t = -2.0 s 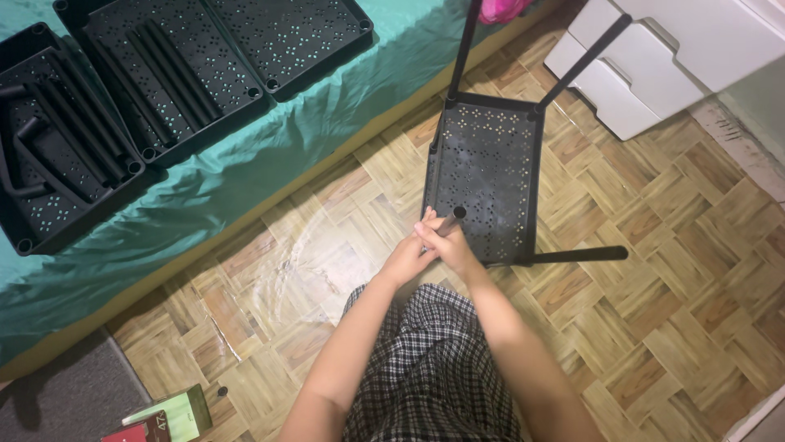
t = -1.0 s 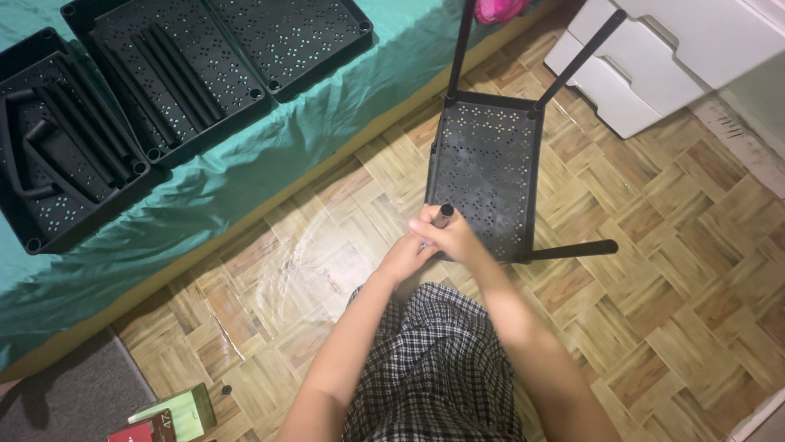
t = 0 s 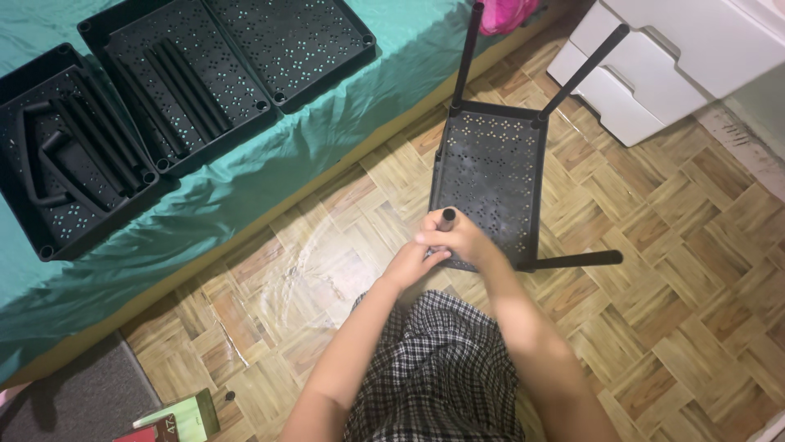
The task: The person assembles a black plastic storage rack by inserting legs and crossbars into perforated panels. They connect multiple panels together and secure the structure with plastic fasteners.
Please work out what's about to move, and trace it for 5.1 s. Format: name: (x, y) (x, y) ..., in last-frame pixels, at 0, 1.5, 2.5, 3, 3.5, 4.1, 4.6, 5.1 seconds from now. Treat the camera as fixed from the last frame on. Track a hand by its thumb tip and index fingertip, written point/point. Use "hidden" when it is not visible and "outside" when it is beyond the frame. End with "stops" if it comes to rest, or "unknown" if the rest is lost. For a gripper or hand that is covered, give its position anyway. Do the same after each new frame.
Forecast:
black perforated tray rack: (489, 187) (479, 178) (454, 180) (459, 181) (460, 178) stops
black plastic tube: (443, 228) (487, 203) (450, 184) stops
black plastic tube: (578, 260) (578, 260) (578, 260) (462, 259) (471, 262) (465, 254) stops
left hand: (447, 256)/(442, 240) (440, 252)/(430, 218) (384, 223)/(394, 194) (421, 265)/(437, 222) (451, 279)/(439, 235) (446, 267)/(435, 226) (445, 255)/(436, 226) (447, 274)/(435, 230)
right hand: (421, 233)/(435, 241) (493, 183)/(486, 202) (475, 306)/(489, 288) (442, 247)/(443, 257) (441, 262)/(447, 277) (444, 239)/(442, 257) (452, 250)/(454, 246) (438, 250)/(447, 267)

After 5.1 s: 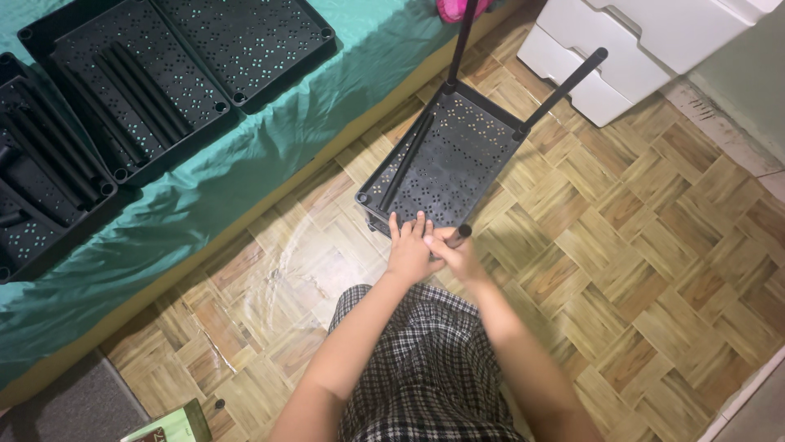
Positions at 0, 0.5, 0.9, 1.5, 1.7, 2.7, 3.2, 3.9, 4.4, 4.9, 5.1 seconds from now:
black perforated tray rack: (442, 165) (444, 162) (446, 162) (445, 161) (445, 162) (446, 163) (446, 183) (432, 197) (434, 189) (435, 182) (436, 181)
black plastic tube: (453, 241) (454, 255) (464, 229) (450, 239) (454, 218) (441, 174) (432, 196) (436, 192) stops
black plastic tube: (564, 90) (564, 90) (564, 90) (564, 90) (564, 90) (564, 90) (564, 90) (536, 251) (494, 274) (483, 264) (481, 262)
left hand: (442, 263)/(427, 220) (439, 259)/(426, 218) (442, 264)/(428, 219) (436, 257)/(426, 219) (437, 264)/(425, 219) (433, 262)/(435, 219) (413, 273)/(415, 265) (361, 230)/(370, 213) (460, 292)/(458, 264) (450, 283)/(454, 264) (450, 280)/(449, 269)
right hand: (429, 239)/(439, 256) (434, 240)/(440, 258) (437, 235)/(455, 250) (425, 234)/(425, 248) (429, 237)/(440, 247) (431, 192)/(437, 193) (452, 212)/(444, 196) (499, 243)/(493, 257) (462, 259)/(462, 275) (443, 262)/(442, 272) (439, 262)/(445, 269)

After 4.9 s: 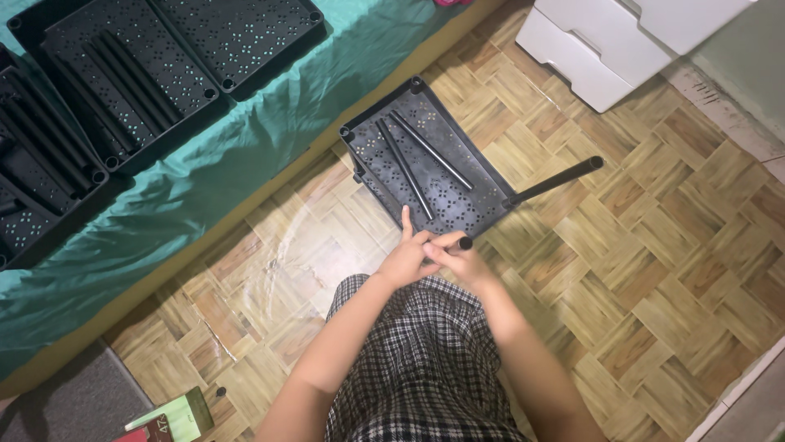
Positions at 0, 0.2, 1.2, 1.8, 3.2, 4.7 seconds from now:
black plastic tube: (451, 248) (451, 247) (453, 243) (450, 246) (443, 238) (403, 154)
left hand: (438, 268)/(442, 249) (438, 265)/(437, 254) (434, 257)/(437, 251) (439, 260)/(441, 253) (431, 257)/(439, 247) (367, 248)/(393, 238)
right hand: (429, 247)/(428, 257) (426, 246)/(431, 254) (429, 242)/(436, 238) (433, 252)/(449, 259) (424, 245)/(436, 237) (485, 256)/(520, 233)

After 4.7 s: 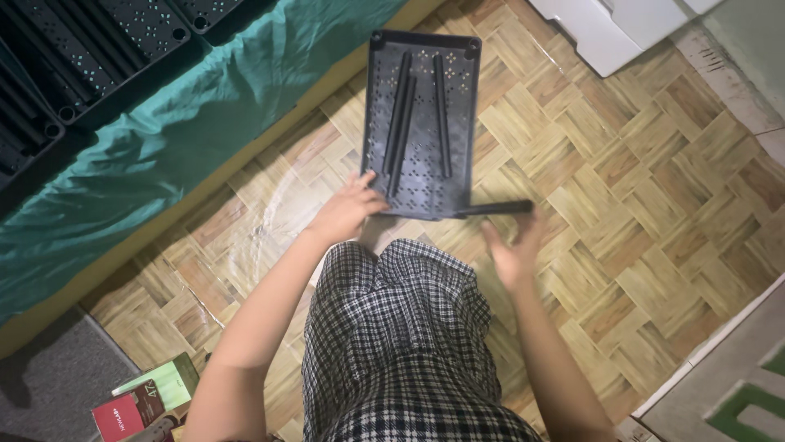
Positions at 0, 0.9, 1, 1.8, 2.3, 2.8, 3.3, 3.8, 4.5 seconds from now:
black perforated tray rack: (421, 126) (423, 116) (426, 118) (424, 124) (419, 117) (421, 121) (423, 120) (424, 125) (411, 110)
black plastic tube: (443, 115) (443, 115) (443, 115) (443, 115) (443, 115) (443, 115) (443, 115) (443, 115) (432, 66)
black plastic tube: (402, 138) (402, 138) (402, 138) (402, 138) (402, 138) (402, 138) (402, 138) (402, 138) (401, 96)
black plastic tube: (396, 113) (396, 113) (396, 113) (396, 113) (396, 113) (396, 113) (396, 113) (396, 113) (398, 76)
black plastic tube: (497, 209) (458, 210) (460, 215) (454, 213) (455, 206) (467, 196) (468, 227) (459, 188) (426, 123)
left hand: (362, 216)/(389, 205) (444, 228)/(436, 184) (442, 232)/(436, 195) (436, 236)/(436, 204) (429, 217)/(436, 203) (439, 234)/(441, 214) (438, 233)/(442, 210) (439, 238)/(444, 208) (385, 133)/(380, 102)
right hand: (487, 225)/(526, 202) (428, 221)/(450, 228) (429, 225)/(451, 227) (422, 217)/(443, 228) (437, 205)/(438, 199) (435, 201)/(451, 217) (439, 210)/(443, 230) (453, 168)/(460, 179) (410, 152)/(434, 116)

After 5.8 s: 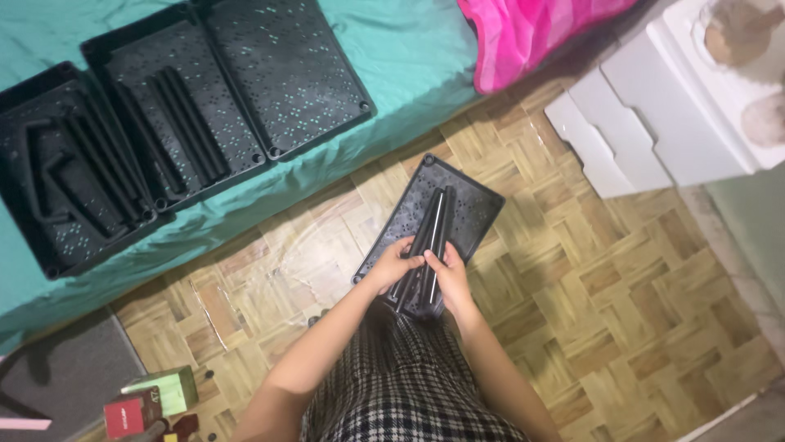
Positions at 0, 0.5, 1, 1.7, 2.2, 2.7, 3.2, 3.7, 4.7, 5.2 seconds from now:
black perforated tray rack: (432, 233) (432, 233) (432, 233) (432, 233) (432, 233) (432, 233) (434, 223) (446, 226) (449, 237) (445, 234)
black plastic tube: (438, 246) (365, 195) (237, 67) (222, 47) (210, 34) (270, 243) stops
black plastic tube: (424, 252) (355, 200) (245, 84) (193, 37) (190, 32) (261, 240) stops
black plastic tube: (416, 242) (337, 184) (222, 71) (176, 31) (172, 27) (252, 246) stops
black plastic tube: (442, 248) (400, 184) (303, 94) (288, 88) (288, 85) (310, 82) stops
left hand: (422, 259)/(423, 239) (378, 202)/(361, 172) (290, 117)/(265, 94) (294, 143)/(276, 111) (303, 156)/(284, 126) (354, 224)/(350, 190) (368, 279)/(352, 244) (377, 270)/(377, 253) (403, 258)/(406, 254) (381, 242)/(392, 256)
right hand: (428, 252)/(430, 239) (385, 199)/(384, 178) (302, 111)/(296, 87) (305, 123)/(300, 95) (309, 133)/(306, 107) (382, 191)/(380, 173) (384, 273)/(386, 253) (381, 280)/(378, 267) (409, 263)/(412, 261) (402, 266)/(405, 262)

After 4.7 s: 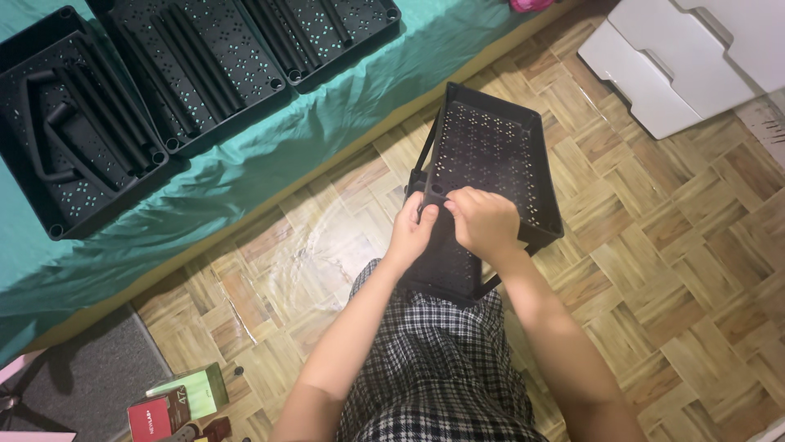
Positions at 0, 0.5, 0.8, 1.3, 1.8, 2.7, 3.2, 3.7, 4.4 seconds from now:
black perforated tray rack: (485, 184) (479, 182) (454, 172) (465, 184) (482, 193) (496, 227) (491, 226) (500, 253) (497, 221)
left hand: (437, 207)/(439, 205) (407, 195)/(420, 211) (382, 168)/(395, 189) (465, 240)/(464, 219) (464, 222)/(467, 210) (468, 213)/(475, 220) (469, 214)/(478, 207) (470, 218)/(462, 208) (443, 207)/(441, 214)
right hand: (449, 202)/(451, 201) (442, 205)/(444, 202) (483, 217)/(493, 212) (472, 188)/(484, 193) (466, 209)/(477, 196) (477, 205)/(492, 215) (477, 201)/(488, 212) (470, 194)/(477, 202) (466, 205)/(475, 207)

